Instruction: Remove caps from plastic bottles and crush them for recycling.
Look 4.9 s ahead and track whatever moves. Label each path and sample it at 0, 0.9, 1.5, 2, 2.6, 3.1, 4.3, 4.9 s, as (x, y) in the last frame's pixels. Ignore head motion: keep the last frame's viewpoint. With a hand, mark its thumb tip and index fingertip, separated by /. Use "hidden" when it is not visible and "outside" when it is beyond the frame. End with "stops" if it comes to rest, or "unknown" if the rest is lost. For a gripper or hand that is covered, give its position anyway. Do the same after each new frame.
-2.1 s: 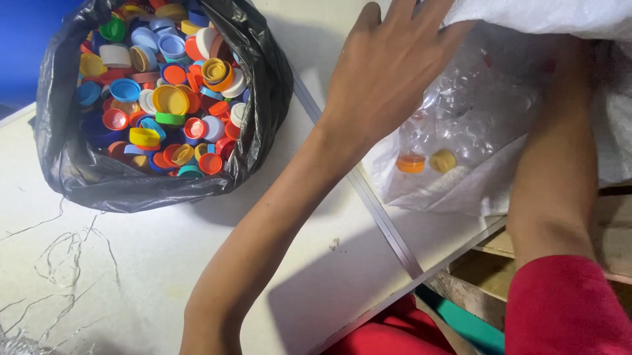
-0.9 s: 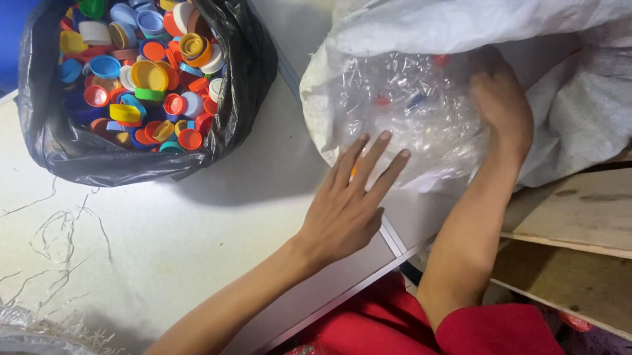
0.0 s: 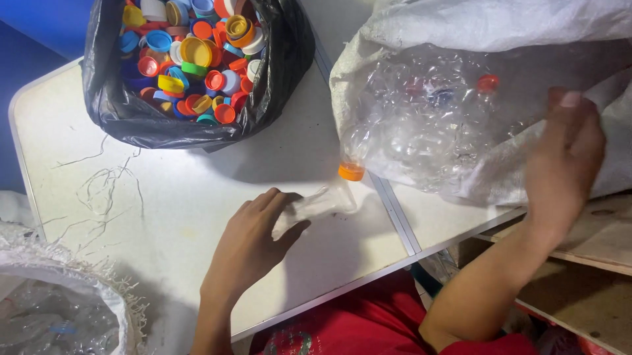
clear bottle with yellow neck ring: (311, 207) (194, 212) (197, 210) (170, 218) (165, 220) (165, 223) (185, 224) (189, 219)
yellow bottle cap: hidden (280, 200) (264, 212) (247, 203) (244, 202) (238, 208) (156, 100) (156, 100)
left hand: (304, 230)/(295, 182) (200, 210)/(184, 192) (195, 206)/(191, 190) (171, 216)/(163, 202) (165, 213)/(159, 199) (158, 219)/(152, 203) (164, 247)/(181, 200) (173, 225)/(169, 199)
right hand: (556, 101)/(540, 102) (256, 217)/(278, 224) (246, 237)/(249, 204) (226, 215)/(250, 221) (249, 219)/(232, 197) (238, 225)/(228, 202) (221, 243)/(207, 195) (228, 238)/(218, 212)

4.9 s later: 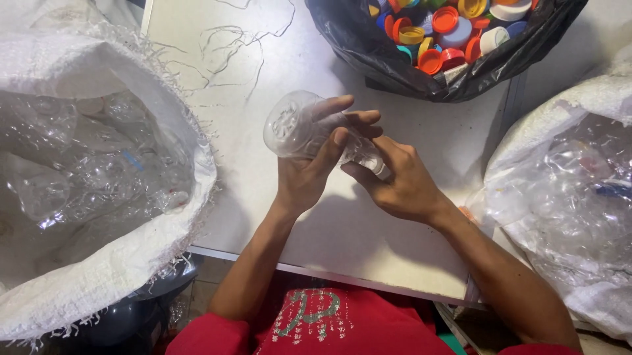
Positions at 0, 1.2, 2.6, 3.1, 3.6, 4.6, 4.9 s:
clear bottle with yellow neck ring: (321, 133) (564, 35) (363, 106) (57, 188) hidden hidden hidden
clear bottle with orange neck ring: (508, 199) (508, 199) hidden hidden hidden (507, 193) (458, 198)
orange bottle cap: (462, 224) (462, 224) (462, 224) (462, 224) (455, 219) (440, 208) (419, 199)
left hand: (337, 137)/(345, 107) (515, 110)/(541, 24) (296, 139)/(312, 132) (313, 147)/(315, 123) (275, 159)/(292, 149) (451, 226)/(444, 189) (439, 223)/(431, 174)
right hand: (346, 179)/(350, 147) (512, 93)/(566, 29) (373, 129)/(393, 91) (134, 210)/(97, 133) (217, 214)/(186, 179) outside (534, 193)/(553, 171)

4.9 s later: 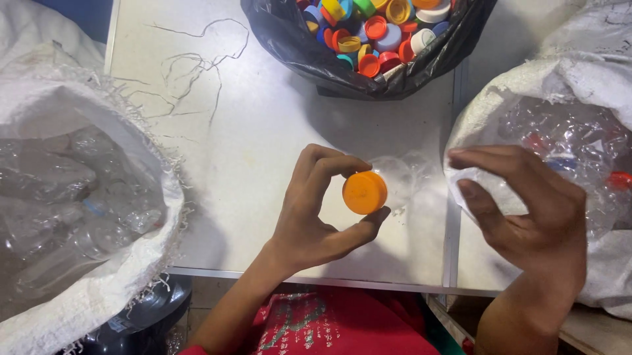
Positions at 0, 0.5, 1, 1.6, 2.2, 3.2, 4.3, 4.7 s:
clear bottle with orange neck ring: (390, 185) (369, 210) (350, 217) (319, 222) (307, 193) (316, 214) (304, 178) (297, 158)
orange bottle cap: (364, 192) (380, 200) (371, 199) (350, 214) (350, 153) (353, 167) outside hidden
left hand: (381, 212)/(363, 167) (382, 224)/(366, 182) (363, 231)/(354, 196) (337, 247)/(346, 223) (348, 171)/(349, 159) (347, 191)/(350, 175) (297, 137)/(339, 157) (289, 132)/(295, 107)
right hand: (459, 171)/(471, 148) (355, 228)/(384, 182) (356, 213)/(369, 191) (359, 235)/(342, 201) (350, 174)/(342, 148) (352, 174)/(347, 153) outside (303, 194)/(312, 118)

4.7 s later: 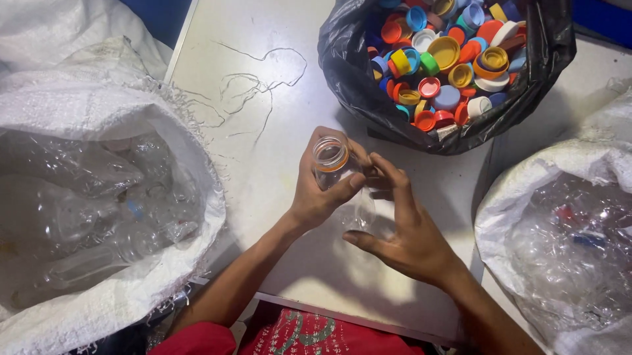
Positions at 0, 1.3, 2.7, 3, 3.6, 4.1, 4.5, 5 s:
clear bottle with orange neck ring: (351, 197) (350, 208) (353, 216) (365, 196) (352, 183) (324, 177) (1, 214) hidden
left hand: (353, 175)/(357, 148) (363, 179)/(356, 185) (377, 211)/(354, 218) (387, 179)/(379, 193) (339, 145)/(343, 157) (300, 135)/(336, 129) (326, 124)/(354, 133) (339, 132)/(355, 140)
right hand: (349, 231)/(370, 162) (349, 255)/(337, 224) (352, 261)/(340, 238) (351, 225)/(355, 206) (351, 209)/(353, 177) (331, 199)/(379, 163) (153, 250)/(119, 201) (233, 246)/(206, 217)

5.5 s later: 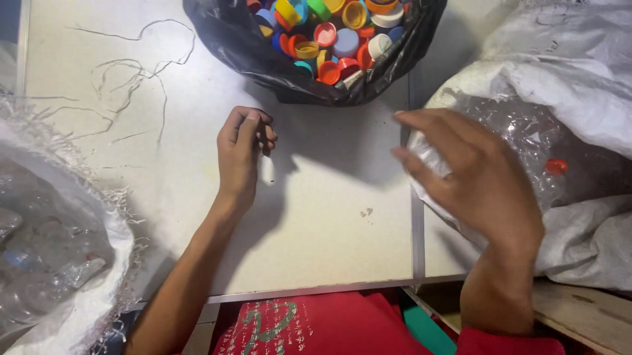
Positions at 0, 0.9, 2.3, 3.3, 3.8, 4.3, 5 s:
clear bottle with red neck ring: (528, 187) (517, 190) (491, 199) (306, 154) (304, 164) (310, 197) (316, 187)
red bottle cap: (556, 166) (541, 167) hidden (325, 116) (335, 136) (363, 165) hidden
left hand: (253, 113)/(267, 122) (275, 116)/(283, 129) (276, 119)/(286, 132) (332, 181)/(331, 152) (320, 177)/(304, 152) (323, 219)/(327, 204) (336, 217)/(337, 201)
right hand: (393, 166)/(393, 128) (545, 156)/(579, 151) (510, 184)/(551, 153) (337, 156)/(340, 100) (333, 143)/(349, 135) (365, 183)/(364, 151) (452, 14)/outside

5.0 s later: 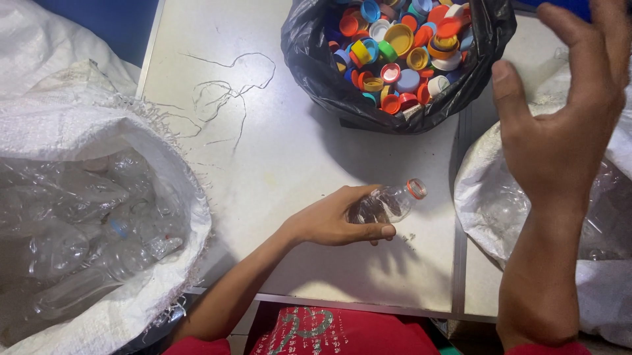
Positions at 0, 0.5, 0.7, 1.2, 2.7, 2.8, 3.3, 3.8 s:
clear bottle with red neck ring: (380, 206) (377, 198) (379, 210) (387, 263) (377, 203) (363, 217) (358, 223) (367, 204)
left hand: (392, 237)/(391, 224) (385, 219)/(390, 215) (382, 247)/(388, 232) (365, 290)/(375, 286) (360, 206)/(362, 186) (359, 224)/(359, 211) (356, 235)/(351, 237) (361, 200)/(355, 194)
right hand: (529, 75)/(559, 37) (388, 208)/(381, 147) (369, 227)/(355, 205) (383, 290)/(390, 298) (412, 188)/(410, 199) (380, 218)/(381, 206) (362, 210)/(372, 211) (369, 187)/(377, 215)

